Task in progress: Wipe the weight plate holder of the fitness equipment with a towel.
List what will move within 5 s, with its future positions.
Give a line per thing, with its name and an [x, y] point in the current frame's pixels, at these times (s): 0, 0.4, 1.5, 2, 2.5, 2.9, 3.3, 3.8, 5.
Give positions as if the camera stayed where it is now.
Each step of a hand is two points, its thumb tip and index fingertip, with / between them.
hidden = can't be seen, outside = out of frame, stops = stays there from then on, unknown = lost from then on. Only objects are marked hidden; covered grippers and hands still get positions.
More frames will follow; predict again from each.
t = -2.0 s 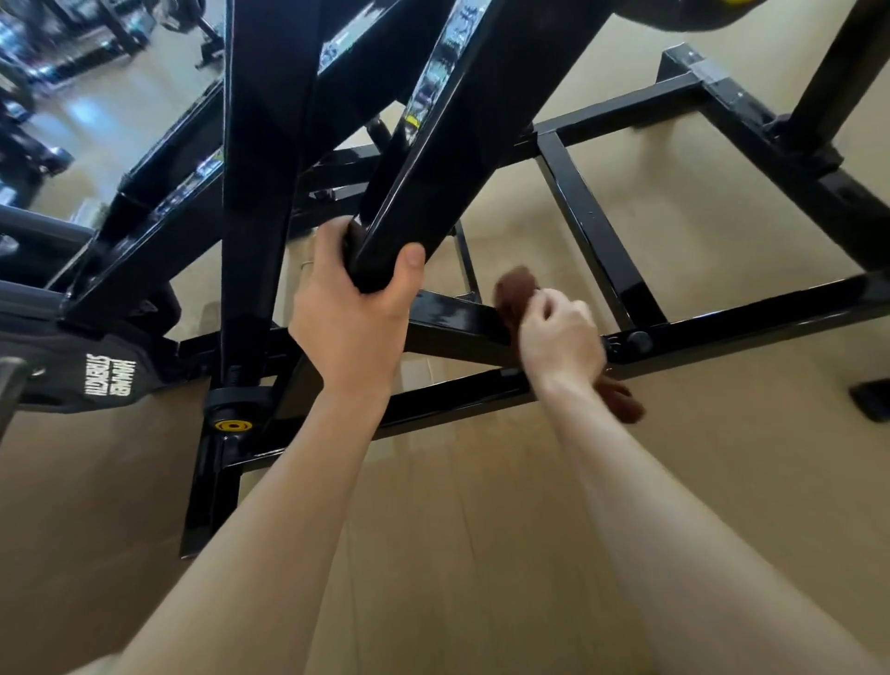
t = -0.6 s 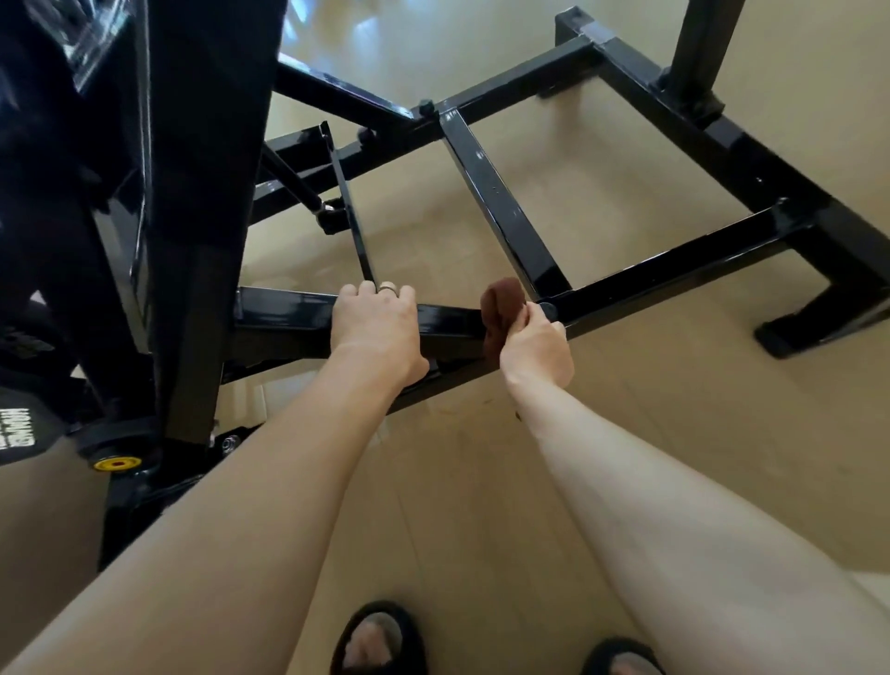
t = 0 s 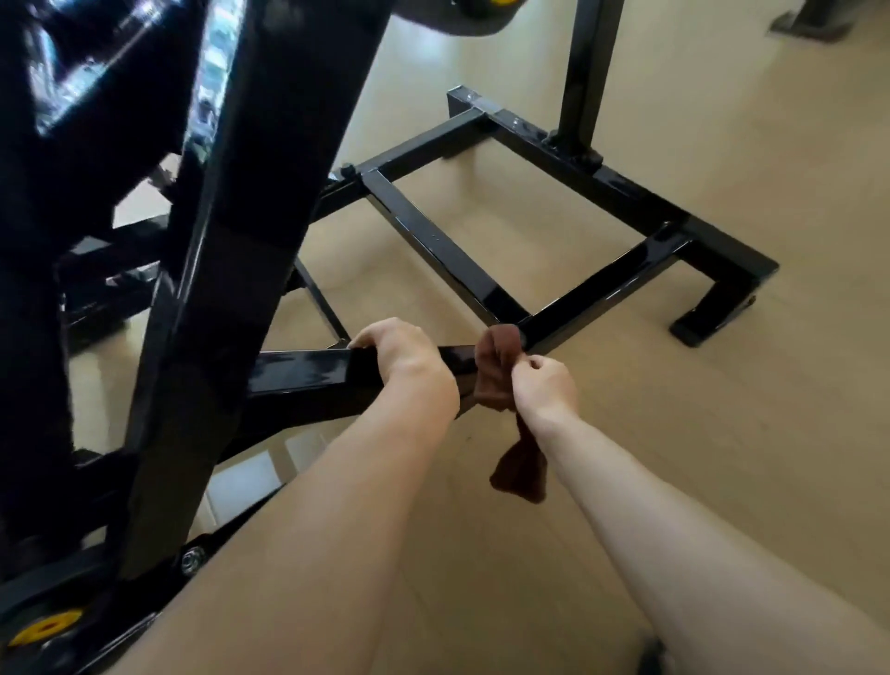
brown towel: [502, 387] [461, 330] [526, 302] [591, 259] [559, 280] [609, 245] [603, 249] [654, 221] [611, 188]
left hand: [388, 381]/[381, 365] [394, 385]/[380, 369] [527, 356]/[487, 333] [526, 355]/[490, 335] [562, 330]/[524, 297] [595, 323]/[575, 274] [595, 318]/[575, 280] [596, 314]/[575, 284] [608, 301]/[576, 296]
right hand: [514, 345]/[504, 373] [469, 297]/[476, 297] [528, 306]/[535, 299] [600, 257]/[606, 244] [554, 298]/[560, 278] [611, 252]/[613, 245] [612, 257]/[607, 246] [667, 232]/[666, 211] [619, 194]/[617, 167]

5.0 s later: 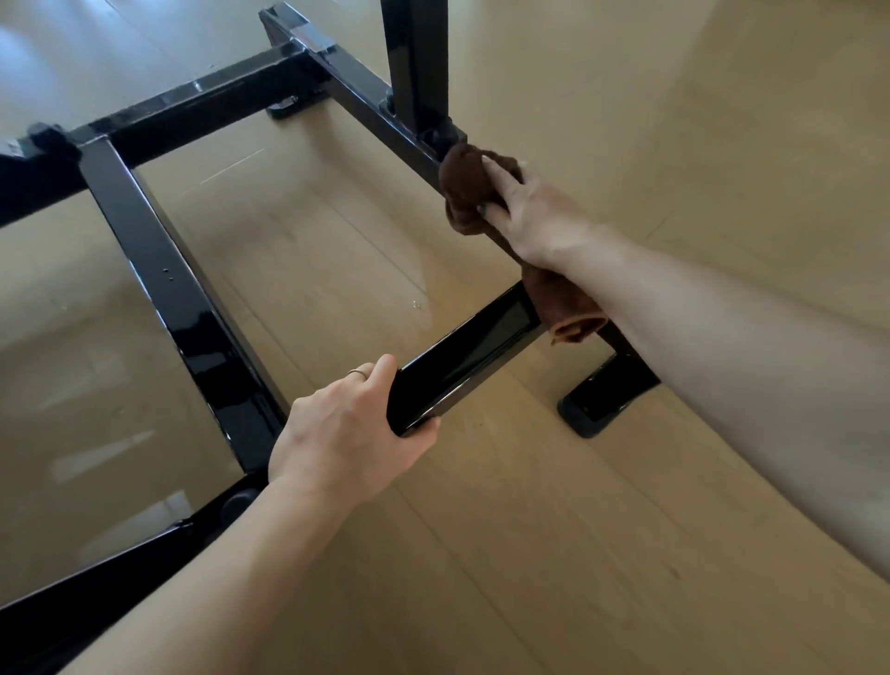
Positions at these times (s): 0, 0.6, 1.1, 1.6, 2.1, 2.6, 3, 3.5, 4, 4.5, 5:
brown towel: [473, 191] [454, 170] [660, 337] [447, 303] [266, 433] [172, 377] [107, 263] [178, 353] [203, 461] outside outside
left hand: [440, 407]/[390, 395] [440, 406]/[390, 393] [440, 409]/[388, 397] [435, 412]/[388, 391] [240, 562]/[141, 524] [249, 564]/[148, 566] [233, 562]/[140, 576] [245, 574]/[150, 571] outside/[160, 596] outside outside
right hand: [482, 203]/[483, 155] [457, 178]/[465, 138] [670, 330]/[664, 302] [459, 299]/[461, 282] [284, 467]/[274, 414] [177, 394]/[164, 339] [112, 276]/[111, 237] [209, 380]/[180, 332] [236, 471]/[186, 434] outside outside

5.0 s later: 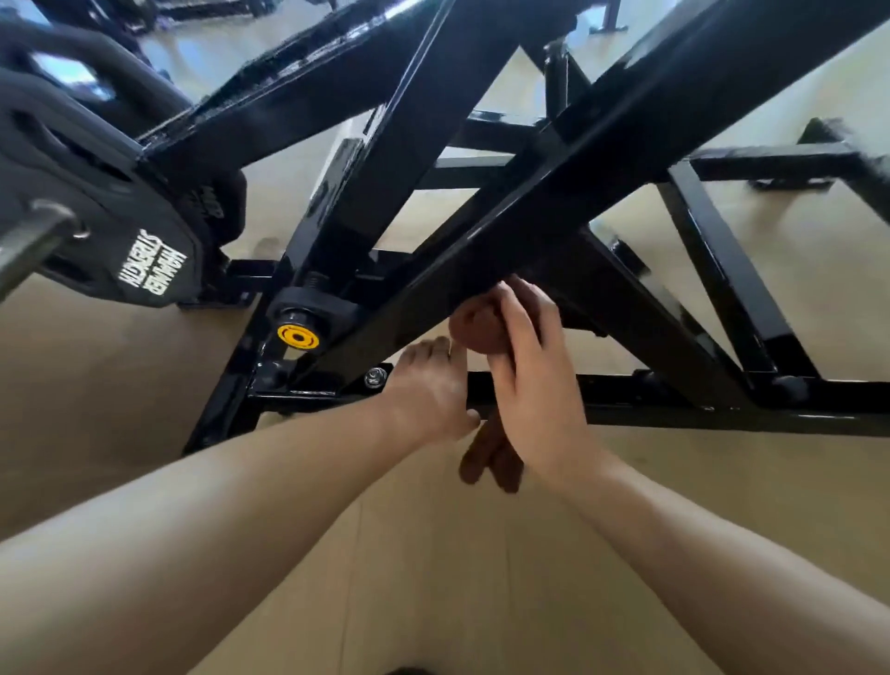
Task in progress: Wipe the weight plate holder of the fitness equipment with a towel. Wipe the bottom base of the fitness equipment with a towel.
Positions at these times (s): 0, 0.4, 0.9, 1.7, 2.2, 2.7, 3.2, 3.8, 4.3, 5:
brown towel: [483, 331] [510, 405] [508, 403] [489, 417] [532, 279] [525, 302] [579, 377] [593, 383] [411, 381] [386, 400]
left hand: [478, 406]/[456, 341] [475, 408]/[460, 356] [474, 406]/[460, 361] [474, 417]/[463, 391] [468, 421]/[467, 354] [449, 422]/[468, 354] [445, 422]/[469, 352] [421, 401]/[440, 354] [344, 409]/[333, 393] [315, 403]/[296, 398]
right hand: [492, 344]/[497, 287] [494, 302]/[499, 313] [460, 302]/[458, 297] [467, 316]/[450, 254] [543, 319]/[564, 270] [531, 340]/[552, 271] [563, 411]/[603, 353] [592, 427]/[619, 363] [393, 436]/[410, 355] [381, 444]/[407, 369]

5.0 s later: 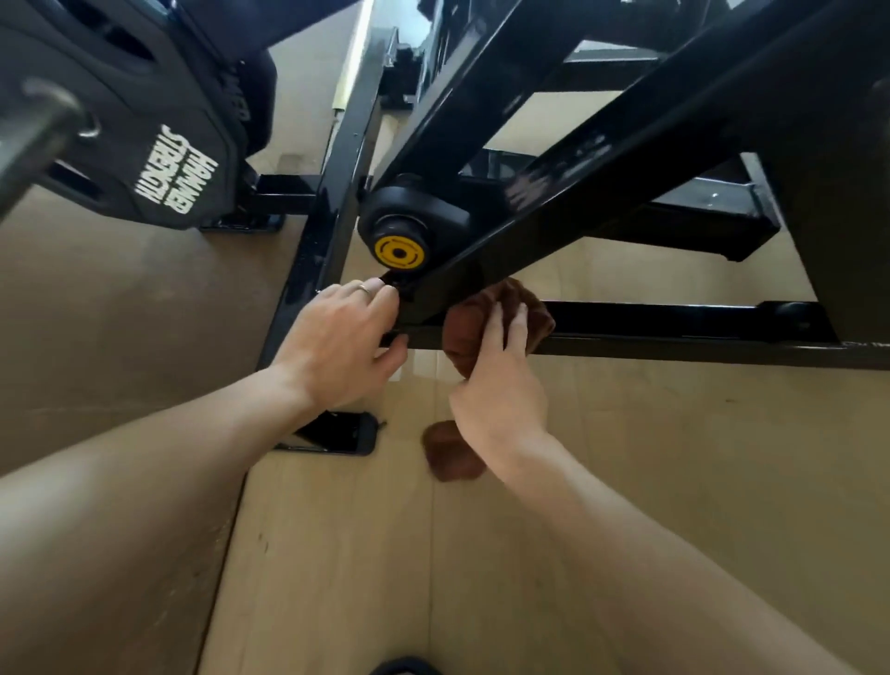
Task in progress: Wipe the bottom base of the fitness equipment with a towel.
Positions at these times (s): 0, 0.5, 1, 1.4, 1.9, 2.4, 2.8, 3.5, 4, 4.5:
brown towel: [477, 334] [416, 357] [306, 366] [259, 353] [235, 328] [347, 283] [351, 277] [332, 306] [319, 306] [287, 314]
left hand: [402, 335]/[384, 329] [398, 266]/[407, 298] [279, 341]/[280, 332] [293, 382]/[250, 321] [220, 303]/[168, 262] [356, 302]/[359, 254] [364, 293]/[357, 288] [342, 335]/[328, 311] [323, 308]/[314, 290] [292, 327]/[283, 322]
right hand: [471, 382]/[501, 299] [395, 370]/[396, 340] [293, 369]/[320, 331] [245, 322]/[258, 291] [357, 356]/[340, 330] [361, 342]/[346, 317] [364, 345]/[340, 309] [383, 312]/[378, 260] [382, 318]/[376, 276] [381, 321]/[380, 277]

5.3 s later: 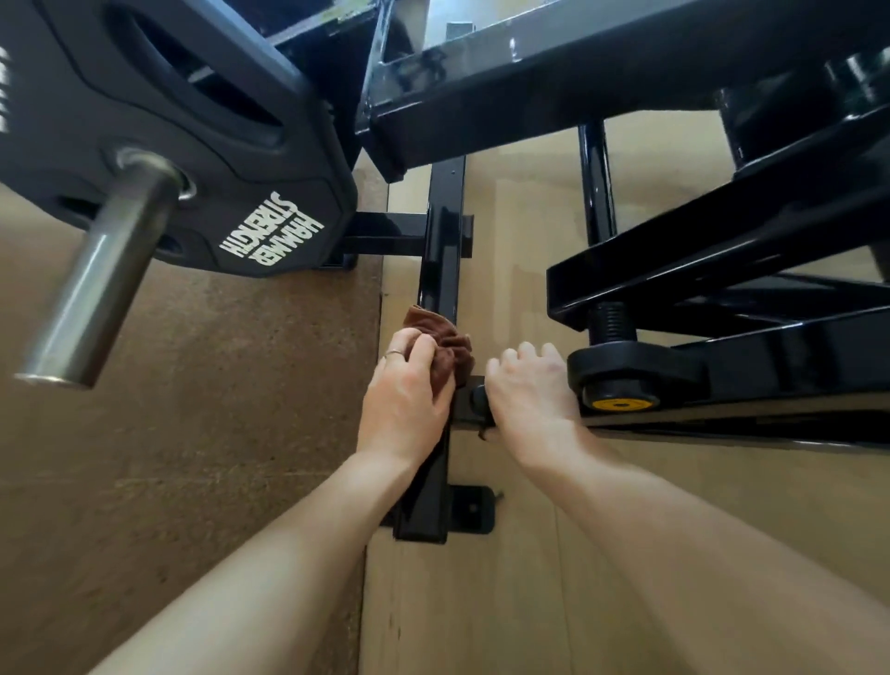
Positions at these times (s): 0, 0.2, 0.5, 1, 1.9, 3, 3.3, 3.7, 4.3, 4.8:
brown towel: [442, 345] [447, 275] [445, 291] [455, 236] [468, 226] [441, 336] [431, 450] [478, 341] outside outside
left hand: [450, 369]/[437, 353] [455, 294]/[442, 274] [453, 317]/[442, 300] [462, 247]/[447, 226] [464, 213]/[452, 219] [451, 364]/[436, 339] [440, 488]/[426, 445] [504, 258]/[494, 266] outside outside
right hand: [496, 415]/[506, 384] [496, 411]/[502, 386] [496, 403]/[501, 378] [499, 398]/[500, 375] [500, 463]/[506, 417] [478, 427]/[497, 382] [510, 459]/[489, 367] [570, 260]/[541, 191] outside outside

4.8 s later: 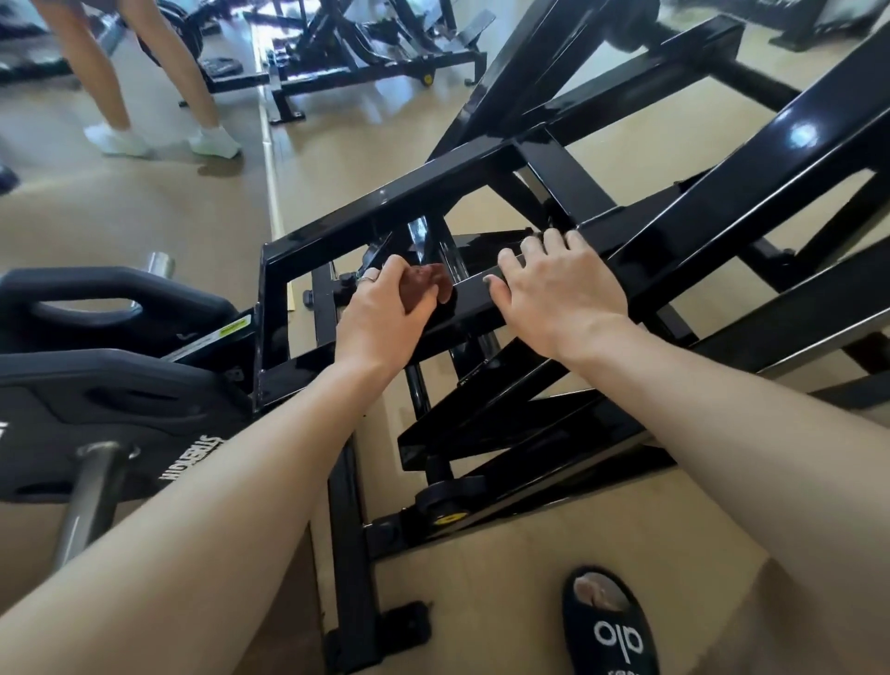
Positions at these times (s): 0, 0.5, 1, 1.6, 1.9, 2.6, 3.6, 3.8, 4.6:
brown towel: [424, 285] [422, 280] [419, 279] [464, 240] [458, 270] [461, 273] [458, 275] [453, 264] [490, 216]
left hand: [432, 285]/[414, 274] [432, 281]/[416, 279] [433, 278]/[421, 279] [480, 233]/[460, 227] [475, 276]/[470, 261] [469, 285]/[468, 260] [472, 272]/[467, 253] [464, 245]/[454, 228] [504, 196]/[507, 173]
right hand: [494, 277]/[521, 262] [496, 273]/[523, 256] [498, 271]/[519, 249] [508, 265]/[521, 266] stops

